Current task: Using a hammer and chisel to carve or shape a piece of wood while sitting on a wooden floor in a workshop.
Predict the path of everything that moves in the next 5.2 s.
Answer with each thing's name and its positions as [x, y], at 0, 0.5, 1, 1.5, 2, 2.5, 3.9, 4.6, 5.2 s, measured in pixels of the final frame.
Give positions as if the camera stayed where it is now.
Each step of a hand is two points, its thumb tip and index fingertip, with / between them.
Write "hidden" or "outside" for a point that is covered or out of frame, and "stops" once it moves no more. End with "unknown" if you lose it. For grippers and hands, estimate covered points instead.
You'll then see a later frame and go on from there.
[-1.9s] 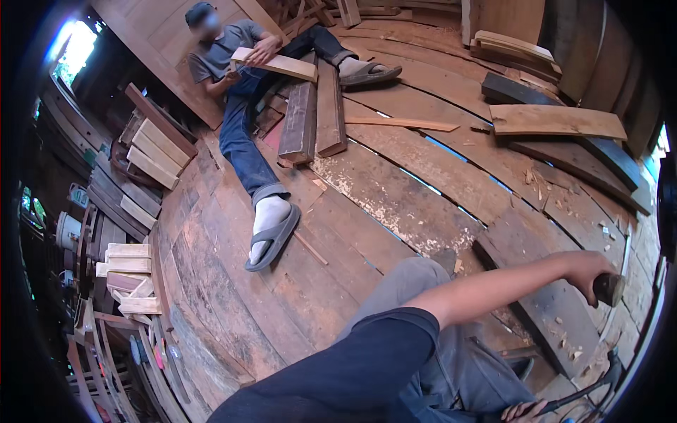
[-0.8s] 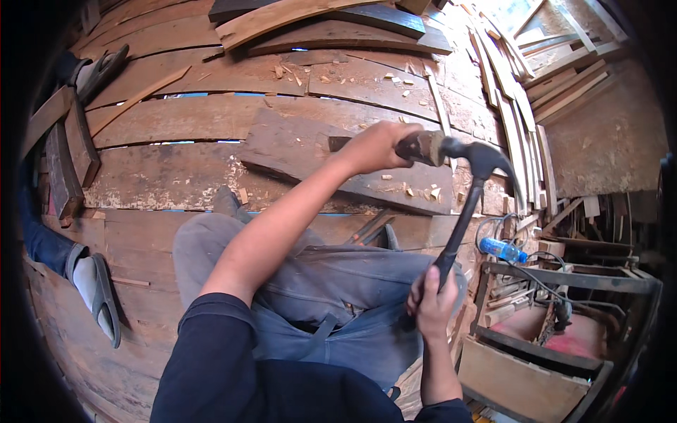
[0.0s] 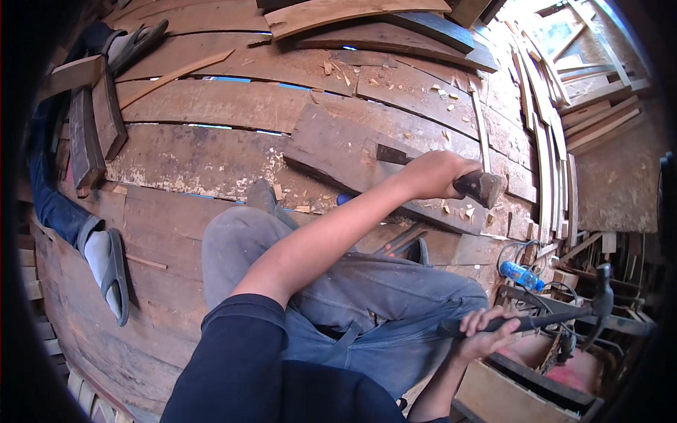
wood chisel with wooden handle: [442, 172] [430, 125] [441, 136] [440, 137] [438, 138] [386, 82] [403, 113] [405, 124] [409, 117]
black-handled claw hammer: [540, 320] [484, 275] [490, 261] [561, 235] [582, 228] [505, 225] hidden [454, 214] [526, 227]
left hand: [460, 195]/[464, 177] [457, 148]/[462, 117] [461, 153]/[464, 134] [458, 154]/[460, 135] [454, 156]/[462, 138] [403, 52]/[398, 44] [441, 97]/[432, 71] [450, 114]/[449, 82] [448, 121]/[460, 87]
right hand: [519, 325]/[505, 311] [472, 284]/[455, 287] [468, 283]/[452, 285] [549, 256]/[533, 265] [562, 249]/[551, 249] [499, 228]/[483, 224] unknown

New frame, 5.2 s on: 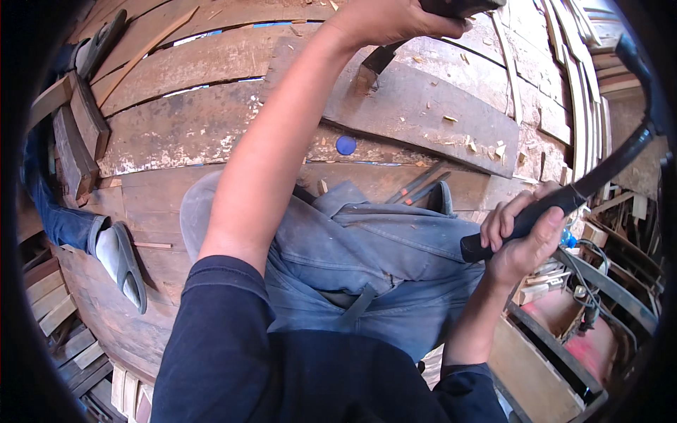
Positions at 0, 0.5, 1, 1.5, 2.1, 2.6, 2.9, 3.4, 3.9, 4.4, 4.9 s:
wood chisel with wooden handle: [407, 30] [418, 22] [417, 25] [412, 27] [408, 24] [404, 23] [415, 31] [397, 15] [417, 30] [364, 4] outside
black-handled claw hammer: [577, 192] hidden hidden hidden hidden hidden hidden [659, 197] [646, 180] hidden [480, 225]
left hand: [465, 32]/outside [464, 41]/[470, 3] [461, 41]/[469, 5] [469, 43]/[474, 9] [465, 40]/[469, 5] [462, 35]/outside [466, 42]/[469, 13] [451, 15]/outside [464, 44]/[472, 14] outside outside
right hand: [564, 212]/[535, 189] [639, 295]/[627, 244] unknown

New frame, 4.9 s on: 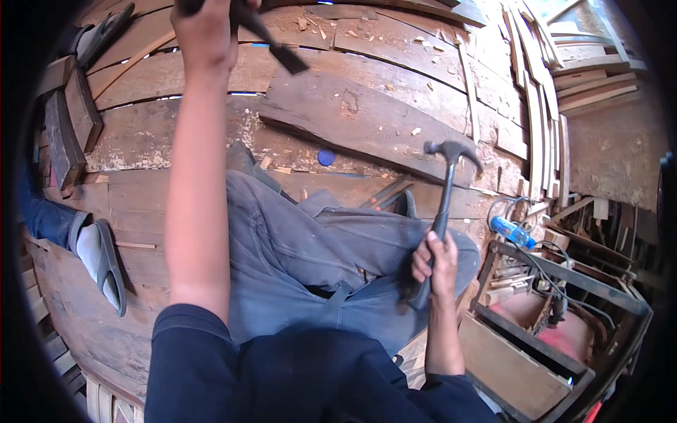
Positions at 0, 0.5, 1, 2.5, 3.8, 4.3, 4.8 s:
wood chisel with wooden handle: [241, 17] [229, 51] [235, 46] [295, 55] [301, 58] [300, 56] [282, 67]
black-handled claw hammer: [441, 220] [360, 236] [360, 236] [360, 236] [393, 232] outside hidden
left hand: outside [206, 6]/[205, 7] outside/[216, 5] [287, 20]/[282, 18] [311, 30]/[307, 36] [312, 31]/[305, 35] [279, 40]/[274, 45]
right hand: [434, 232]/[430, 234] [425, 184]/[437, 154] [327, 199]/[325, 163] [338, 159]/[343, 134] [400, 237]/[388, 231] [566, 9]/outside unknown

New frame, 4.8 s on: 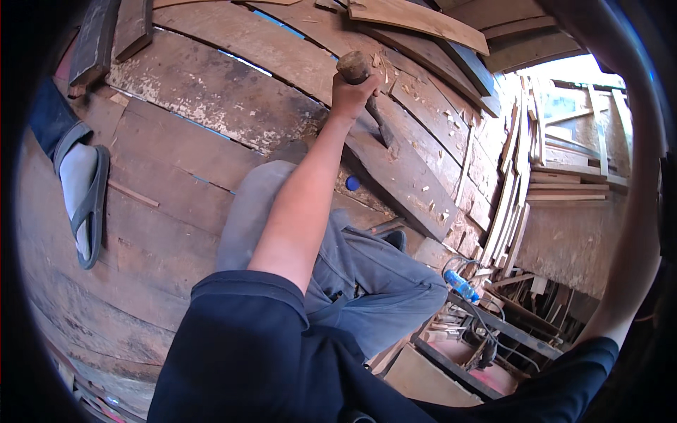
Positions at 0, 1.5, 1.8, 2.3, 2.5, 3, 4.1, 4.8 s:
wood chisel with wooden handle: [368, 99] [382, 105] [383, 103] [387, 101] [385, 100] [388, 105] [403, 109] [392, 105]
black-handled claw hammer: hidden hidden [535, 85] [458, 185] [450, 206] [451, 205] [431, 204] [594, 145]
left hand: [377, 77]/[372, 78] [400, 85]/[392, 89] [396, 85]/[392, 85] [404, 84]/[398, 85] [397, 79]/[392, 77] [399, 76]/[395, 69] [417, 91]/[415, 86] [409, 90]/[405, 91]
right hand: outside [513, 43]/outside [526, 89]/[510, 46] [449, 207]/[453, 197] [444, 218]/[437, 211] [446, 217]/[439, 204] [421, 214]/[413, 210] [576, 120]/[577, 90]

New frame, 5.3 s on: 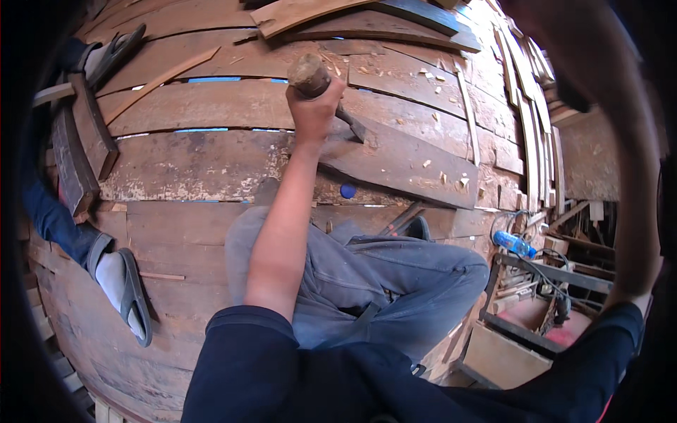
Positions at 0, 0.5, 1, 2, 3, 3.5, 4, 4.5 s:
wood chisel with wooden handle: [330, 104] [329, 102] [336, 106] [308, 108] [303, 96] [301, 90] [328, 91] [307, 117]
black-handled claw hammer: [550, 53] [567, 36] [587, 16] hidden [446, 341] [456, 334] [532, 367] [528, 110]
left hand: [338, 79]/[335, 83] [334, 77]/[329, 79] [347, 82]/[336, 80] [322, 87]/[311, 80] [290, 51]/[270, 51] [281, 56]/[272, 52] [325, 63]/[308, 53] [302, 111]/[291, 94]

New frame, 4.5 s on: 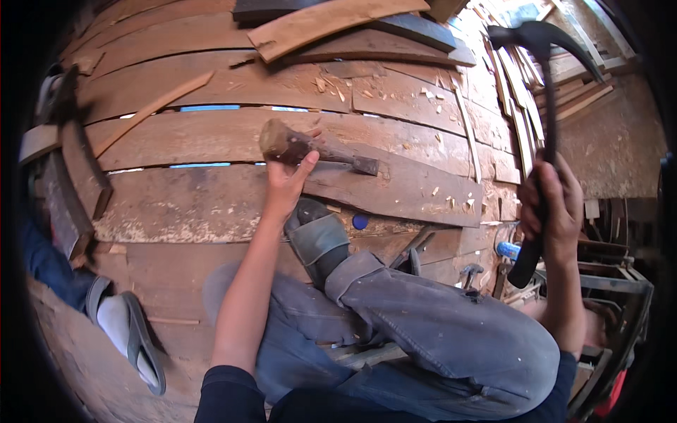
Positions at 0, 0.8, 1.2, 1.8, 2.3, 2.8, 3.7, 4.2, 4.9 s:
wood chisel with wooden handle: [319, 152] [314, 152] [321, 146] [263, 156] [281, 159] [335, 199] [365, 227] [353, 226] [368, 235]
black-handled claw hammer: [548, 148] [352, 92] [239, 92] [411, 58] [439, 234] [434, 235] [432, 235] [429, 228] [431, 223]
left hand: [315, 147]/[300, 127] [312, 142]/[306, 133] [328, 139]/[322, 138] [252, 133]/[251, 130] [277, 149]/[275, 139] [341, 201]/[334, 186] [370, 240]/[364, 229] [361, 240]/[352, 220] [348, 248]/[364, 236]
right hand: [550, 177]/[535, 174] outside [238, 87]/[229, 80] [449, 95]/[430, 59] [429, 255]/[441, 239] [425, 251]/[438, 235] [422, 256]/[433, 239] [417, 250]/[427, 235] [421, 247]/[427, 235]

